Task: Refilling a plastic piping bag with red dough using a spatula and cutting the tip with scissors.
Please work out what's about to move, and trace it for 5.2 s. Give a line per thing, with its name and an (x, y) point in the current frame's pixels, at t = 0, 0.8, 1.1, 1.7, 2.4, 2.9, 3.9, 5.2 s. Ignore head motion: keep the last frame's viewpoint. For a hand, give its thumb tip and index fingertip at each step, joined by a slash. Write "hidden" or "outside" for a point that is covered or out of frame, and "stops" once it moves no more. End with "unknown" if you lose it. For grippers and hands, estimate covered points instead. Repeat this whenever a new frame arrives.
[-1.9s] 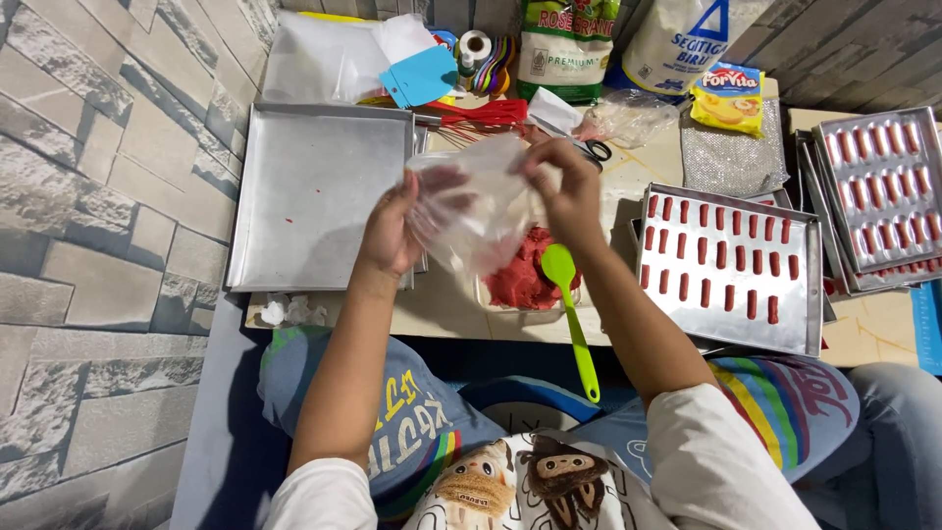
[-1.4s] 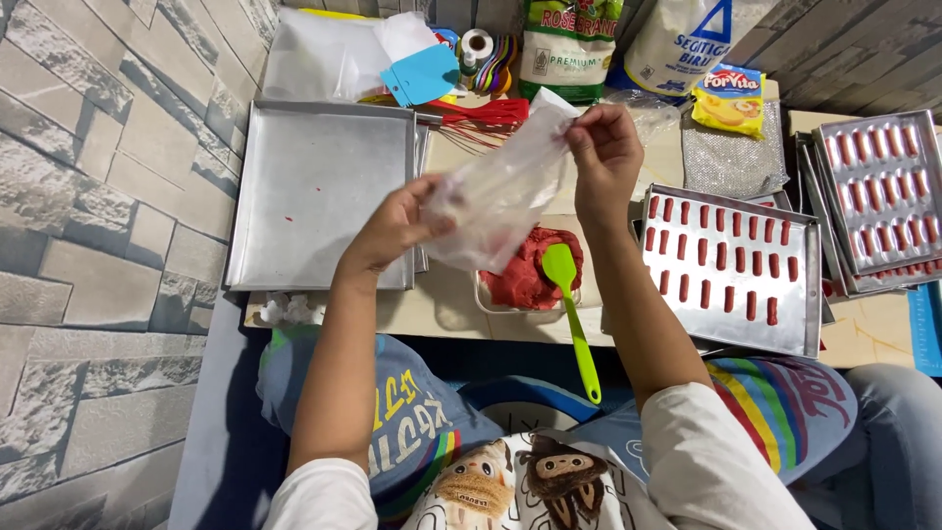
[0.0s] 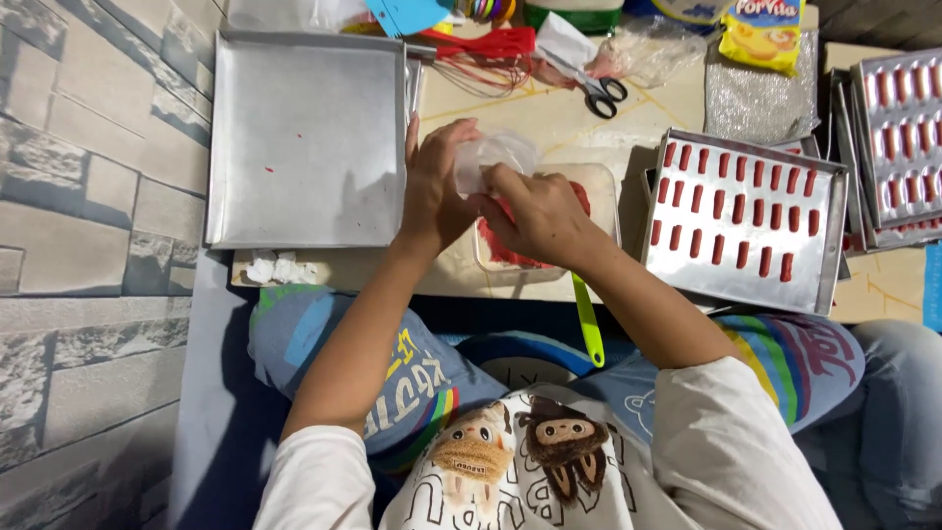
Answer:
clear plastic piping bag: (493, 162) (472, 152) (483, 155) (481, 153) (485, 157) (484, 156) (490, 149) (488, 150)
green silicone spatula: (583, 302) (600, 216) (663, 179) (590, 198) (565, 179) (562, 201) (602, 209) (565, 232)
left hand: (472, 191)/(475, 121) (465, 179)/(456, 140) (471, 183)/(463, 145) (476, 184)/(470, 152) (484, 179)/(476, 169) (484, 173)/(481, 160) (488, 171)/(487, 168) (479, 169)/(485, 160)
right hand: (482, 200)/(486, 191) (613, 266)/(608, 216) (702, 195)/(651, 169) (601, 225)/(590, 217) (556, 217)/(564, 219) (571, 229)/(550, 231) (622, 226)/(609, 222) (566, 251)/(546, 240)

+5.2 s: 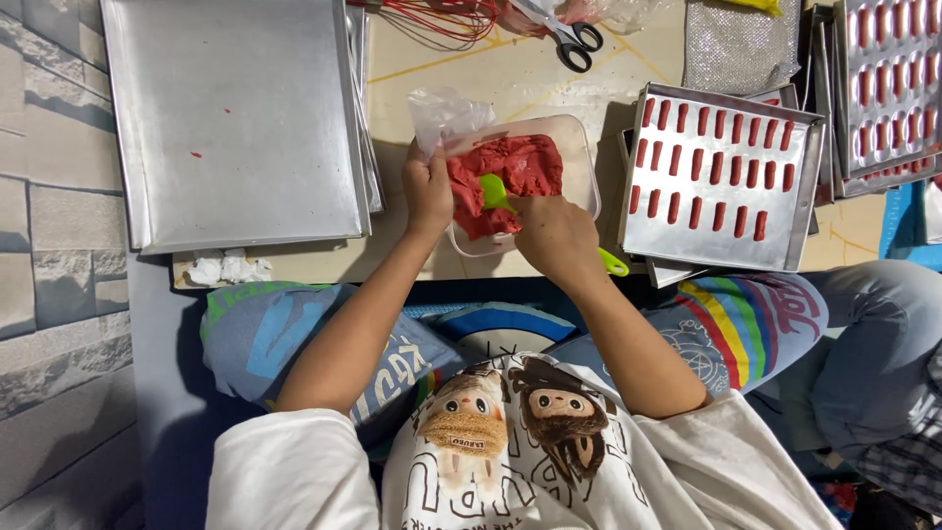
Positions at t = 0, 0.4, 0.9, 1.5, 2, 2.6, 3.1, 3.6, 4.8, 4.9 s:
clear plastic piping bag: (447, 118) (448, 116) (445, 109) (467, 117) (456, 113) (459, 189) (457, 194) (471, 198) (475, 219) (481, 221)
green silicone spatula: (537, 219) (515, 216) (521, 205) (546, 224) (622, 241) (638, 245) (563, 208) (578, 183) (585, 210) (599, 197)
clear plastic tub of red dough: (518, 184) (520, 184) (519, 185) (532, 193) (524, 207) stops
lump of red dough: hidden hidden (458, 164) (482, 172) (613, 184) (638, 196) (529, 173) (538, 150) (505, 164) (517, 160)
left hand: (439, 141)/(445, 129) (439, 141)/(447, 130) (438, 135)/(447, 126) (454, 145)/(459, 133) (448, 133)/(436, 105) (460, 191)/(448, 153) (443, 204)/(468, 150) (478, 206)/(475, 155) (458, 170)/(469, 157) (464, 181)/(473, 153)
right hand: (537, 229)/(517, 217) (501, 212)/(490, 201) (515, 205)/(505, 185) (488, 205)/(483, 160) (617, 231)/(606, 194) (644, 235)/(629, 210) (561, 207)/(541, 163) (567, 183)/(552, 135) (537, 204)/(553, 149) (553, 195)/(568, 138)

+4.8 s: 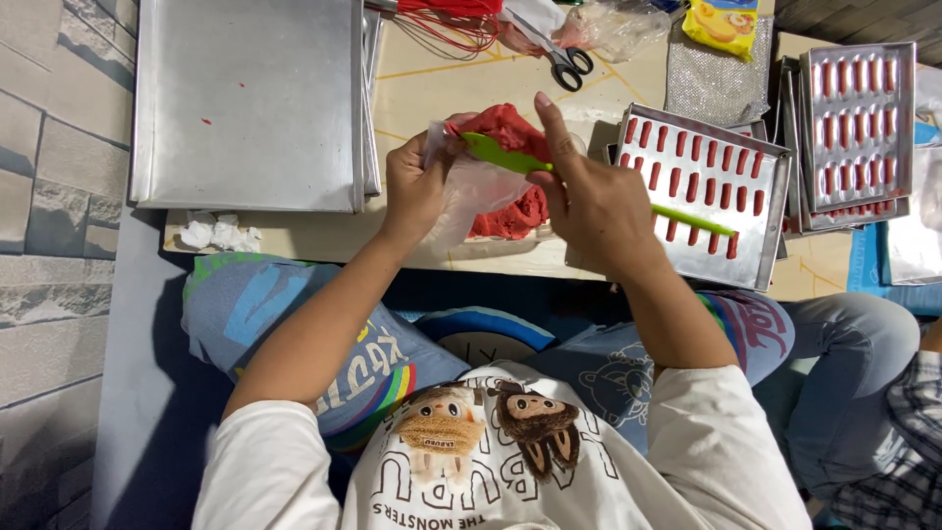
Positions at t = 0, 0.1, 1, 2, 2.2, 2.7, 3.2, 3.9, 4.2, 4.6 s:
clear plastic piping bag: (471, 188) (476, 190) (471, 212) (456, 153) (462, 175) (448, 184) (443, 175) (438, 122) (422, 151) (459, 160)
green silicone spatula: (574, 180) (588, 169) (607, 157) (560, 122) (595, 156) (619, 192) (581, 214) stops
left hand: (459, 139)/(470, 130) (464, 147)/(474, 124) (491, 176)/(487, 135) (456, 104)/(491, 95) (484, 136)/(501, 124) (423, 176)/(467, 144) (447, 160)/(456, 131) (340, 95)/(350, 92) (377, 112)/(369, 85) (436, 165)/(435, 124)
right hand: (530, 175)/(548, 113) (546, 167)/(562, 105) (544, 159)/(524, 131) (549, 117)/(530, 127) (548, 153)/(552, 126) (579, 193)/(578, 151) (489, 182)/(528, 103) (533, 129)/(544, 109) (500, 161)/(485, 170) (485, 171)/(475, 174)

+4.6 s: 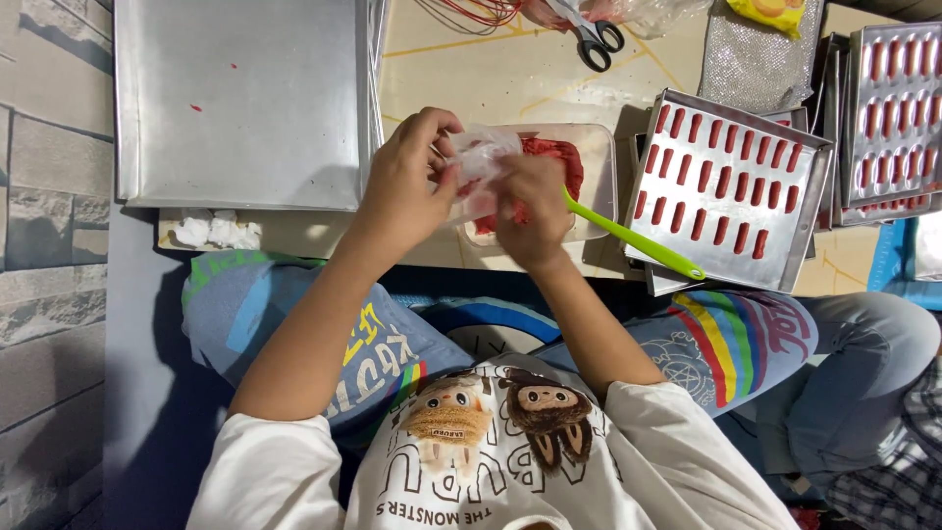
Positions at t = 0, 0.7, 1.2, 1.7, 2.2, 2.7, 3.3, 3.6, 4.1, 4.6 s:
clear plastic piping bag: (477, 165) (433, 138) (447, 141) (456, 177) (453, 148) (439, 118) (448, 137) (443, 125) (436, 148) (426, 123)
lump of red dough: hidden (516, 161) (518, 160) (508, 137) (481, 143) (571, 100) (565, 111) (572, 122) (511, 127) (470, 103)
left hand: (451, 168)/(451, 124) (383, 118)/(389, 96) (408, 125)/(413, 113) (454, 138)/(456, 117) (453, 133)/(447, 113) (286, 45)/(282, 34) (440, 141)/(422, 92) (431, 162)/(419, 115) (452, 159)/(451, 105) (449, 155)/(465, 107)
right hand: (506, 179)/(495, 182) (470, 183)/(505, 145) (511, 178)/(525, 159) (493, 157)/(541, 109) (479, 177)/(497, 118) (535, 134)/(572, 77) (533, 148)/(578, 82) (523, 155)/(598, 93) (497, 174)/(541, 96) (482, 190)/(504, 146)

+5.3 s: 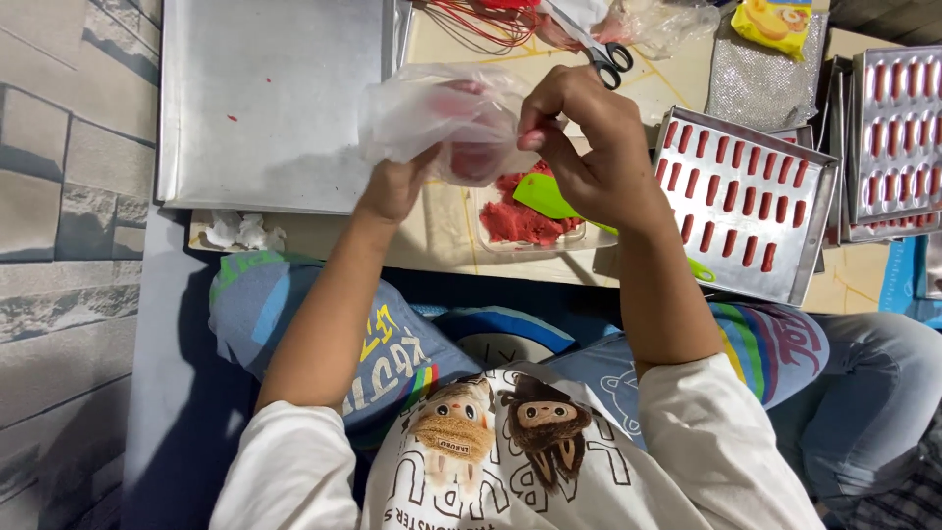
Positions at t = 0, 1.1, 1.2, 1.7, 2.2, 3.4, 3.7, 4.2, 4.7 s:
clear plastic piping bag: (445, 121) (492, 60) (482, 100) (471, 167) (485, 155) (450, 151) (455, 162) (453, 165) (428, 140)
green silicone spatula: (606, 225) (606, 225) (606, 225) (606, 225) (606, 225) (615, 221) (593, 215) (568, 239) (581, 215)
lump of red dough: (471, 147) (534, 141) (503, 154) (496, 138) (496, 164) (461, 144) (464, 153) (464, 159) (442, 135)
lump of red dough: hidden hidden hidden hidden hidden hidden hidden (497, 207) (502, 166)
left hand: (438, 133)/(448, 99) (511, 172)/(524, 127) (513, 163)/(510, 129) (482, 162)/(468, 151) (442, 155)/(439, 154) (405, 173)/(414, 147) (404, 189)/(411, 165) (432, 170)/(436, 147) (435, 165)/(437, 141)
right hand: (525, 114)/(529, 134) (576, 35)/(572, 48) (552, 100)/(545, 106) (493, 219)/(490, 95) (481, 196)/(477, 163) (656, 234)/(625, 222) (602, 225)/(601, 232) (578, 247)/(566, 233) (607, 245)/(595, 220)

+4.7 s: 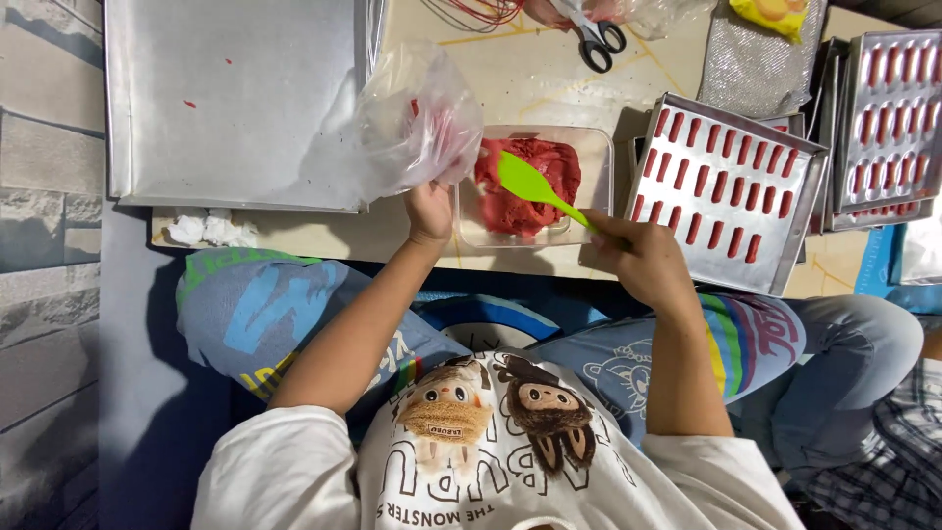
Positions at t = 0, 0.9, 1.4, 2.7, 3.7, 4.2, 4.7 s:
clear plastic piping bag: (412, 130) (445, 156) (460, 121) (481, 134) (675, 213) (726, 114) (697, 148)
green silicone spatula: (571, 212) (571, 214) (550, 197) (594, 222) stops
lump of red dough: (427, 124) (445, 147) (448, 152) (467, 196) (656, 274) (668, 185) (615, 196)
lump of red dough: (490, 162) (493, 121) (476, 117) (471, 177) (655, 258) (672, 161) (616, 179)
left hand: (420, 157)/(422, 130) (426, 142)/(430, 95) (492, 178)/(455, 111) (449, 166)/(437, 88) (636, 201)/(637, 217) (591, 91)/(586, 92) (608, 108)/(599, 133)
right hand: (597, 245)/(585, 218) (591, 251)/(590, 220) (603, 253)/(571, 221) (542, 190)/(538, 176) (815, 108)/(808, 92) (939, 94)/(936, 91) (845, 110)/(844, 101)

